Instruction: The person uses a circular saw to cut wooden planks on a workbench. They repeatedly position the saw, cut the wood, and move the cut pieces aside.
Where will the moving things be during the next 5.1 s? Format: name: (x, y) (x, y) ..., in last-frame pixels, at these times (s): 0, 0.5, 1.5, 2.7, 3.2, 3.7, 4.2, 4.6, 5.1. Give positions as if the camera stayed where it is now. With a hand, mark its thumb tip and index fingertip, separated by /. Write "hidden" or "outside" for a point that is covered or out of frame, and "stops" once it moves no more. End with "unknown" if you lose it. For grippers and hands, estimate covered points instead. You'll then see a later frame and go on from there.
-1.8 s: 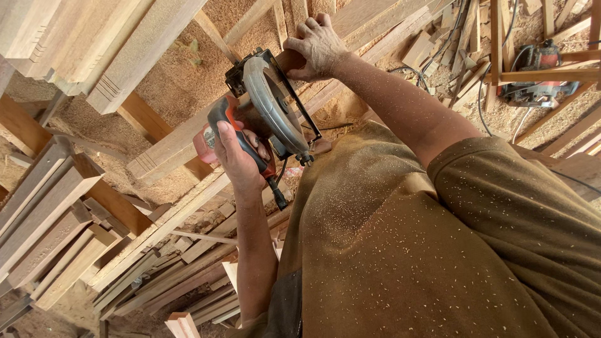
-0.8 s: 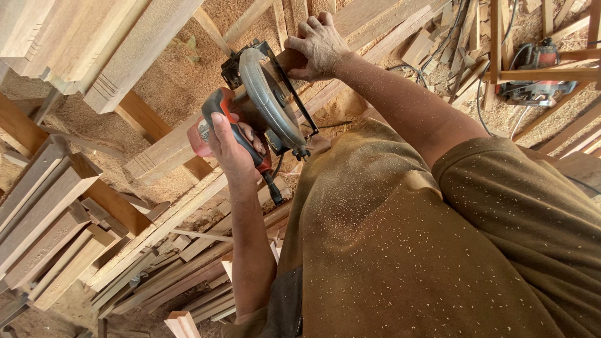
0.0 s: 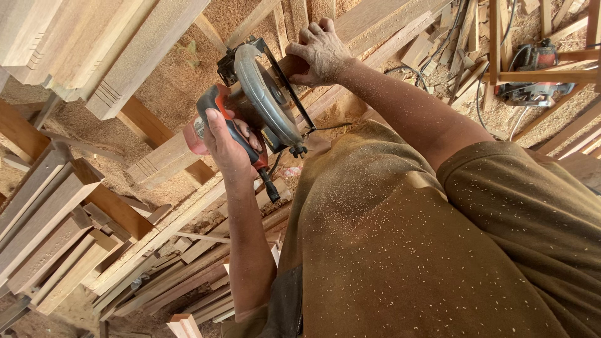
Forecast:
red and grey circular saw: (250, 107) (244, 99) (259, 128) (219, 73) (211, 75) (231, 103) (321, 115) (400, 82) (435, 52)
pale wooden plank with saw notches: (280, 73) (281, 72) (285, 72) (277, 73) (279, 72) (284, 50) (296, 46) (264, 94) (271, 92)
left hand: (208, 114)/(231, 114) (199, 103)/(223, 107) (216, 132)/(233, 124) (175, 77)/(203, 83) (178, 83)/(203, 80) (182, 120)/(199, 98) (273, 143)/(294, 116) (365, 100)/(374, 76) (411, 49)/(411, 52)
right hand: (294, 84)/(291, 53) (294, 83)/(290, 50) (293, 84)/(291, 49) (292, 81)/(291, 49) (293, 73)/(295, 47) (295, 39)/(296, 20) outside outside outside

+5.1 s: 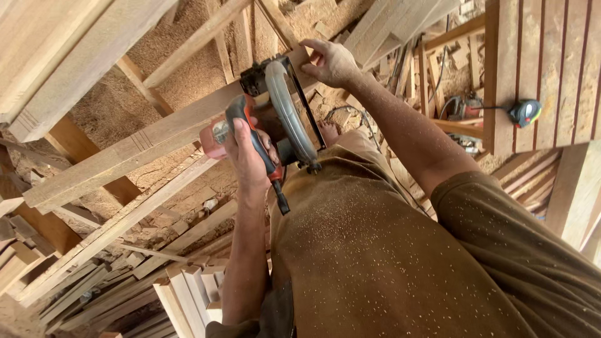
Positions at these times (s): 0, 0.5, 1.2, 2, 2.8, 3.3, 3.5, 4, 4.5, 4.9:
red and grey circular saw: (268, 124) (279, 109) (275, 104) (273, 96) (266, 83) (263, 75) (261, 70) (255, 54) (273, 108) (264, 91)
pale wooden plank with saw notches: (161, 137) (175, 135) (172, 134) (172, 136) (168, 134) stops
left hand: (235, 123)/(254, 120) (243, 110)/(259, 111) (236, 104)/(257, 112) (232, 96)/(253, 105) (222, 81)/(245, 90) (217, 70)/(239, 82) (214, 64)/(236, 75) (206, 42)/(229, 59) (237, 111)/(255, 112) (222, 85)/(242, 95)

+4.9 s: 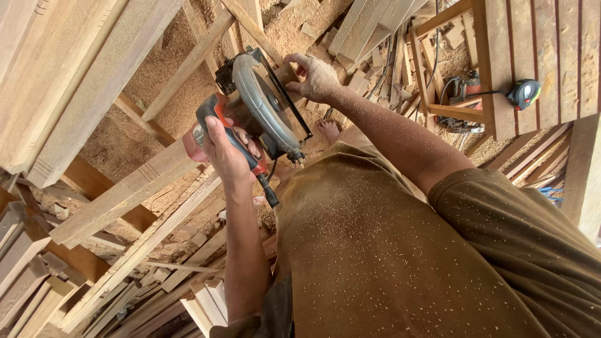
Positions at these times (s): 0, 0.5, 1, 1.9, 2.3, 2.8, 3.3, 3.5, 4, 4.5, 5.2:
red and grey circular saw: (248, 116) (232, 91) (204, 146) (100, 297) (81, 292) (96, 247) (81, 247) (85, 247) (81, 252) (75, 252) (80, 248)
pale wooden plank with saw notches: (165, 165) (162, 167) (133, 190) (75, 223) (48, 215) (39, 172) (38, 161) (38, 164) (40, 170) (44, 160) outside
left hand: (206, 119)/(228, 123) (180, 82)/(206, 91) (153, 157)/(174, 149) (77, 322)/(91, 304) (63, 311)/(79, 296) (73, 270)/(90, 249) (55, 276)/(75, 253) (61, 274)/(79, 254) (60, 275)/(78, 255) (54, 277)/(72, 260) (60, 276)/(79, 258)
right hand: (289, 89)/(286, 62) (290, 88)/(286, 60) (286, 85)/(281, 57) (160, 186)/(123, 160) (149, 167)/(104, 141) (138, 149)/(92, 115) (107, 152)/(95, 122) (102, 160)/(92, 131) (118, 149)/(101, 123) (154, 122)/(109, 112) (151, 105)/(108, 83)

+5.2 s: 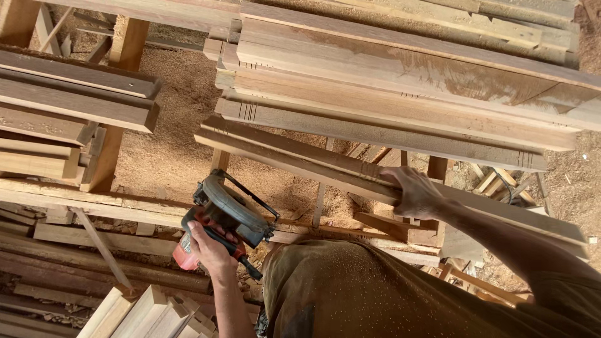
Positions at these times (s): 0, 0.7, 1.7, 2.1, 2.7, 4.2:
red and grey circular saw: (225, 218) (230, 214) (216, 214) (209, 215) (202, 216) (211, 215)
pale wooden plank with saw notches: (380, 183) (489, 56) (374, 61) (315, 69) (270, 73) (270, 73)
left hand: (190, 222)/(208, 220) (190, 224)/(203, 213) (188, 212)/(205, 209) (185, 207)/(198, 205) (185, 206)/(197, 203) (194, 213)/(201, 209)
right hand: (396, 214)/(383, 175) (460, 108)/(460, 60) (399, 72)/(424, 31) (393, 67)/(417, 25) unknown

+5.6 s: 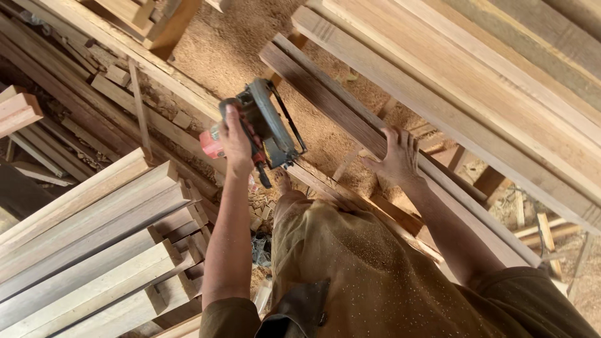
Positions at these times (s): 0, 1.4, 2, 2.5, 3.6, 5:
red and grey circular saw: (256, 127) (266, 151) (334, 222) (337, 223) (347, 226) (348, 222)
pinkish-brown rebated wooden plank: (394, 155) (399, 166) (387, 188) (369, 192) (369, 198) (370, 199)
left hand: (227, 109)/(240, 112) (238, 131)/(252, 136) (311, 209)/(322, 195) (321, 205)/(330, 209) (331, 206)/(334, 214) (333, 202)/(334, 208)
right hand: (362, 162)/(385, 127) (390, 195)/(427, 165) (380, 208)/(403, 177) (359, 210)/(381, 191) (362, 208)/(380, 198) (361, 212)/(379, 202)

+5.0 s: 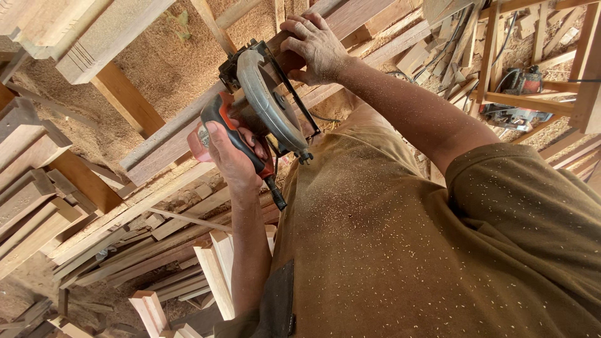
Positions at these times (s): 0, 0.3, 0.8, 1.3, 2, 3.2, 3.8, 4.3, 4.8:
red and grey circular saw: (254, 113) (252, 111) (250, 105) (245, 98) (228, 79) (226, 100) (201, 139) (146, 220) (132, 238)
pinkish-brown rebated wooden plank: (277, 58) (278, 59) (280, 59) (280, 58) (281, 57) (276, 58) (286, 64) (279, 24) (245, 59)
left hand: (208, 127)/(235, 122) (207, 126)/(234, 121) (201, 121)/(230, 117) (192, 111)/(224, 109) (165, 79)/(200, 83) (170, 104)/(205, 106) (137, 160)/(173, 135) (98, 256)/(124, 218) (97, 261)/(121, 230)
right hand: (292, 75)/(284, 48) (292, 76)/(285, 49) (295, 79)/(287, 50) (296, 79)/(287, 50) (297, 76)/(287, 49) (286, 82)/(284, 53) (299, 93)/(282, 37) (299, 49)/outside (203, 151)/(168, 122)

